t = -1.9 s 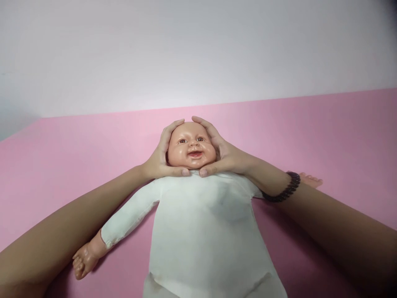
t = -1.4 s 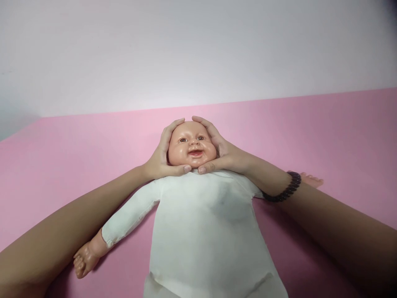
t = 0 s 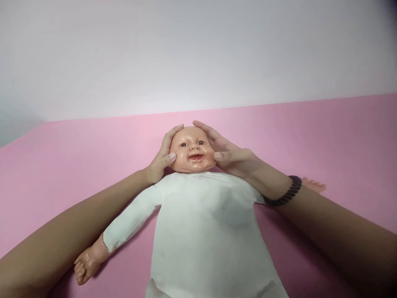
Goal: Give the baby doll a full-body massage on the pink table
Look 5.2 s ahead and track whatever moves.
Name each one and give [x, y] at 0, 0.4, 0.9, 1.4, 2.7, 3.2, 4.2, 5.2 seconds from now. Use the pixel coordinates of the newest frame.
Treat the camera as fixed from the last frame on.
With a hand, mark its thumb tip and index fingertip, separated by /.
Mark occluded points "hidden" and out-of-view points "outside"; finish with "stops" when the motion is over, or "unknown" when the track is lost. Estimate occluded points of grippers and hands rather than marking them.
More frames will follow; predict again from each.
left hand: [174, 156]/[181, 127] [179, 165]/[184, 126] [179, 160]/[184, 126] [178, 159]/[183, 126] [177, 160]/[181, 128] [176, 161]/[178, 126] [178, 155]/[182, 127] [175, 143]/[177, 133]
right hand: [211, 157]/[194, 121] [204, 173]/[193, 120] [198, 175]/[194, 119] [198, 173]/[194, 119] [196, 163]/[194, 121] [195, 164]/[194, 121] [205, 147]/[201, 124] [206, 125]/[193, 136]

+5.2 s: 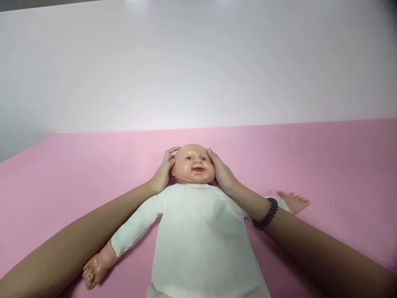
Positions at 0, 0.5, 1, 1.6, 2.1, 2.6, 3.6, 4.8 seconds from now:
baby doll in white suit: [202, 245] [202, 243] [193, 229] [190, 229] [195, 267] outside [192, 246] [195, 259]
left hand: [177, 159]/[179, 149] [175, 159]/[173, 155] [178, 153]/[174, 151] [187, 176]/[176, 161] unknown
right hand: [204, 145]/[193, 153] [206, 148]/[210, 159] [209, 148]/[209, 158] [211, 167]/[204, 162] [194, 213]/[201, 190] [208, 279]/[216, 270] [273, 216]/[272, 202] [319, 226]/[305, 194]

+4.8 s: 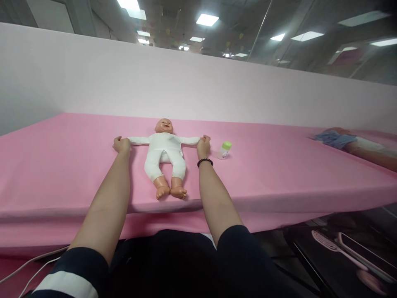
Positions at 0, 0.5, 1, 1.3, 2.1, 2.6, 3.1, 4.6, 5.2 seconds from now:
small clear bottle with green cap: [225, 150] [225, 150] [210, 144] [201, 141] [184, 148] hidden hidden [206, 149] [206, 149]
left hand: [128, 142]/[121, 137] [125, 142]/[120, 137] [135, 128]/[130, 119] [172, 127]/[179, 129] [166, 130]/[181, 135] [168, 131]/[182, 136] [156, 126]/[161, 125] [162, 137]/[166, 137] [164, 144]/[165, 146]
right hand: [203, 141]/[204, 136] [206, 142]/[206, 142] [227, 139]/[239, 134] [198, 136]/[201, 136] [186, 130]/[181, 128] [180, 136]/[179, 141] [197, 136]/[199, 132] [164, 143]/[162, 136] [168, 141]/[164, 142]

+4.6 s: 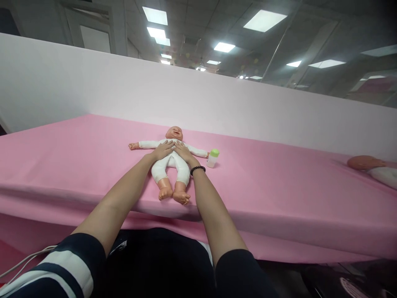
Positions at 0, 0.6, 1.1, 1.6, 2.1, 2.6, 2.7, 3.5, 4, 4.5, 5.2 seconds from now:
left hand: [172, 141]/[175, 142] [173, 148]/[174, 150] [172, 145]/[174, 144] [171, 148]/[171, 153] [172, 148]/[177, 145] [171, 147]/[172, 150] [170, 147]/[174, 149] [171, 147]/[172, 146] [173, 148]/[177, 148] [173, 148]/[174, 144] [172, 149]/[177, 146]
right hand: [173, 148]/[171, 141] [176, 146]/[173, 147] [175, 146]/[174, 142] [178, 146]/[176, 148] [175, 146]/[172, 143] [180, 145]/[177, 148] [178, 146]/[176, 148] [176, 146]/[174, 148] [176, 146]/[172, 147] [175, 146]/[174, 143] [176, 147]/[172, 148]

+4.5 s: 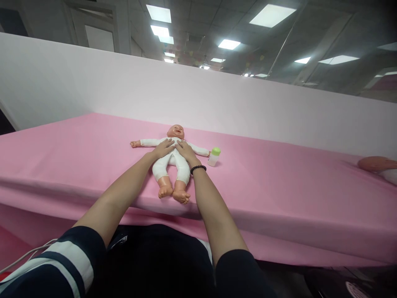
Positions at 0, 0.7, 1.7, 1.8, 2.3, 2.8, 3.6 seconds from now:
left hand: [174, 147]/[175, 142] [173, 147]/[178, 144] [175, 146]/[177, 145] [176, 147]/[178, 145] [175, 147]/[177, 141] [173, 146]/[171, 141] [171, 143]/[170, 149]

